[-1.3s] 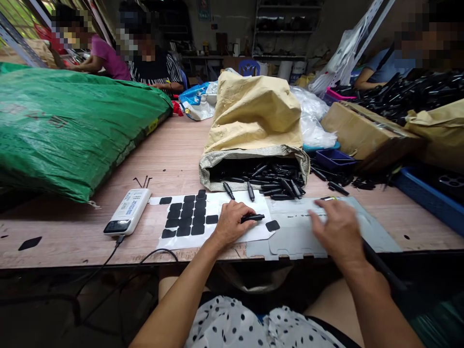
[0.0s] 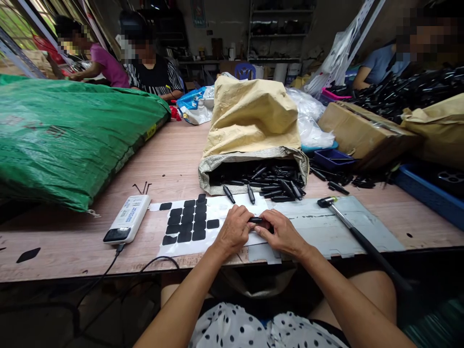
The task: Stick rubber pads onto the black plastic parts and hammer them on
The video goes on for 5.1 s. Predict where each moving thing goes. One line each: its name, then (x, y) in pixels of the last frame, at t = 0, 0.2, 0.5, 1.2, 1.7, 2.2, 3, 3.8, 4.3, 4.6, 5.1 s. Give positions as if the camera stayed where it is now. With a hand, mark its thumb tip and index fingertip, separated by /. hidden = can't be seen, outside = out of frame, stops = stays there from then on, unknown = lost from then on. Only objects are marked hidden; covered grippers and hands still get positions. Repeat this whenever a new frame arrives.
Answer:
small mallet with yellow tip and black handle: (353, 230) (353, 230) (353, 230) (353, 230) (353, 230) (353, 230) (353, 230) (353, 230) (350, 220) (303, 238) (292, 241)
black plastic part: (257, 221) (256, 221) (256, 221) (253, 223) (257, 224) (260, 233) hidden hidden hidden hidden hidden
black plastic part: (228, 194) (228, 194) (228, 194) (228, 194) (228, 194) (228, 194) (230, 194) (258, 224) stops
left hand: (251, 222)/(255, 221) (251, 223)/(255, 221) (251, 223)/(254, 219) (257, 227)/(255, 223) (254, 228)/(256, 225) (264, 246)/(267, 242) (239, 208)/(234, 215) (261, 229)/(261, 223) stops
right hand: (257, 227)/(263, 228) (256, 227)/(263, 227) (258, 225)/(262, 226) (260, 224)/(260, 224) (257, 224)/(266, 231) (268, 217)/(263, 218) (269, 214)/(264, 220) (288, 205)/(282, 209) (338, 213)/(344, 218) (296, 230)/(293, 217) (285, 235)/(275, 218)

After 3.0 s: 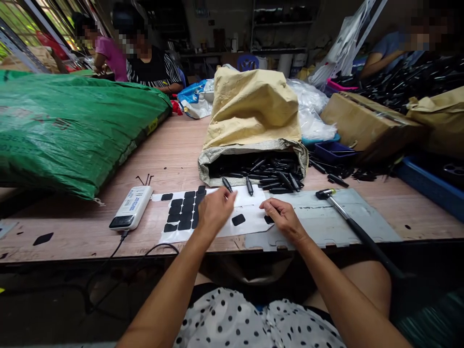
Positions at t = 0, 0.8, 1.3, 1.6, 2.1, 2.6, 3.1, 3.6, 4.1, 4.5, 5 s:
small mallet with yellow tip and black handle: (349, 220) (349, 220) (347, 211) (297, 226) (285, 229) (354, 214) (357, 218) stops
black plastic part: (228, 186) (255, 215) (256, 217) (256, 217) (257, 216) (254, 215) (256, 214) (254, 211) stops
left hand: (237, 198)/(232, 205) (258, 219)/(257, 213) (259, 222)/(257, 216) (259, 222)/(258, 215) (259, 222)/(257, 216) (258, 219)/(256, 214) (259, 216)/(257, 212) (253, 213)/(255, 212) (250, 212)/(254, 210) (255, 214)/(257, 208) (256, 214)/(257, 208)
right hand: (265, 204)/(261, 210) (284, 196)/(279, 200) (335, 205)/(341, 210) (291, 219)/(289, 208) (280, 224)/(271, 208) (344, 207)/(341, 193) (264, 216)/(266, 216) (259, 208)/(265, 217) (255, 214)/(258, 214) (258, 214)/(257, 209) (259, 209)/(260, 212)

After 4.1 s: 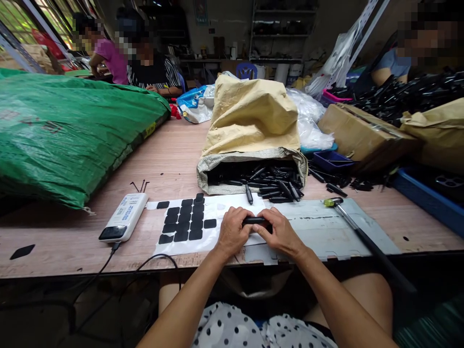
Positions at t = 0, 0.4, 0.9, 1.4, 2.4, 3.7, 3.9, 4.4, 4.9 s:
small mallet with yellow tip and black handle: (357, 230) (357, 230) (357, 230) (357, 230) (357, 230) (342, 220) (290, 233) (283, 236) (352, 227)
black plastic part: (249, 194) (249, 194) (249, 194) (249, 194) (249, 194) (252, 218) stops
right hand: (256, 225)/(259, 224) (259, 224)/(258, 219) (261, 220)/(261, 222) (262, 215)/(266, 228) (284, 203)/(273, 214) (333, 214)/(328, 213) (284, 225)/(275, 214) (277, 230)/(266, 215) (342, 217)/(340, 210)

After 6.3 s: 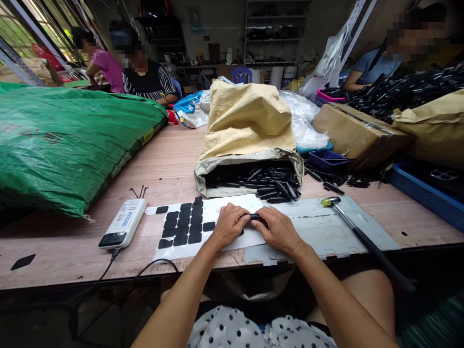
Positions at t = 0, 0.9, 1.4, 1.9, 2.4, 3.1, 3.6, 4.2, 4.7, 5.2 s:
black plastic part: (254, 217) (252, 219) (251, 218) (248, 216) (251, 216) (250, 220) (278, 296) hidden hidden hidden
black plastic part: hidden hidden hidden hidden hidden hidden hidden (284, 190) (260, 204) (251, 211)
left hand: (249, 216)/(251, 218) (248, 216)/(248, 223) (248, 217)/(248, 221) (249, 219)/(251, 217) (247, 219)/(251, 216) (249, 223)/(253, 216) (275, 301)/(276, 295) (250, 286)/(254, 279) (254, 208)/(251, 202) (250, 214)/(253, 211)
right hand: (254, 221)/(258, 223) (257, 216)/(260, 227) (254, 213)/(261, 227) (253, 219)/(256, 226) (252, 221)/(254, 223) (255, 219)/(255, 224) (267, 209)/(260, 207) (281, 193)/(283, 189) (258, 204)/(259, 205) (255, 216)/(253, 211)

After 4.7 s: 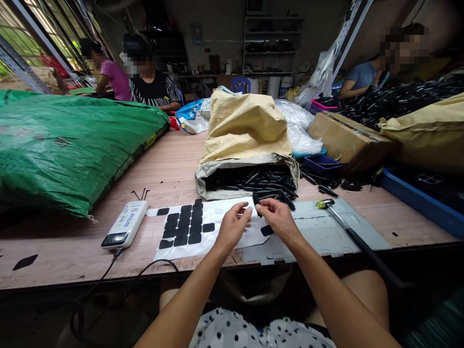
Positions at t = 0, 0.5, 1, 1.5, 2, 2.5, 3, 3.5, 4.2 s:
black plastic part: (257, 205) (250, 212) (249, 215) (253, 216) (253, 214) (254, 217) (252, 219) (253, 217) (251, 221)
left hand: (252, 208)/(250, 204) (248, 215)/(251, 212) (244, 218)/(247, 217) (247, 219)/(250, 216) (248, 217)/(252, 214) (248, 217)/(251, 217) (246, 219)/(249, 219) (246, 219)/(249, 219) (253, 224)/(253, 219)
right hand: (256, 205)/(257, 206) (253, 216)/(251, 212) (251, 217)/(254, 223) (252, 224)/(254, 222) (254, 218)/(252, 216) (252, 220)/(253, 220) (251, 222)/(256, 225) (253, 219)/(261, 226) (327, 211)/(341, 203)

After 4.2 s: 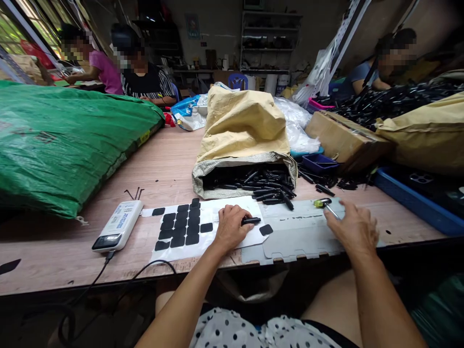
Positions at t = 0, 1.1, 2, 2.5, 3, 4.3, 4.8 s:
small mallet with yellow tip and black handle: (344, 225) (284, 234) (333, 225) (331, 224) (333, 224) (331, 224) (305, 222)
black plastic part: (250, 220) (250, 222) (251, 220) (262, 284) hidden hidden hidden
left hand: (252, 224)/(252, 219) (254, 226)/(253, 221) (253, 221)/(252, 219) (259, 287)/(261, 283) (244, 294)/(247, 285) (251, 226)/(250, 220) (252, 228)/(251, 222)
right hand: (325, 210)/(339, 202) (281, 231)/(267, 214) (320, 212)/(319, 204) (318, 212)/(320, 204) (318, 213)/(320, 204) (318, 213)/(319, 204) (296, 215)/(293, 203)

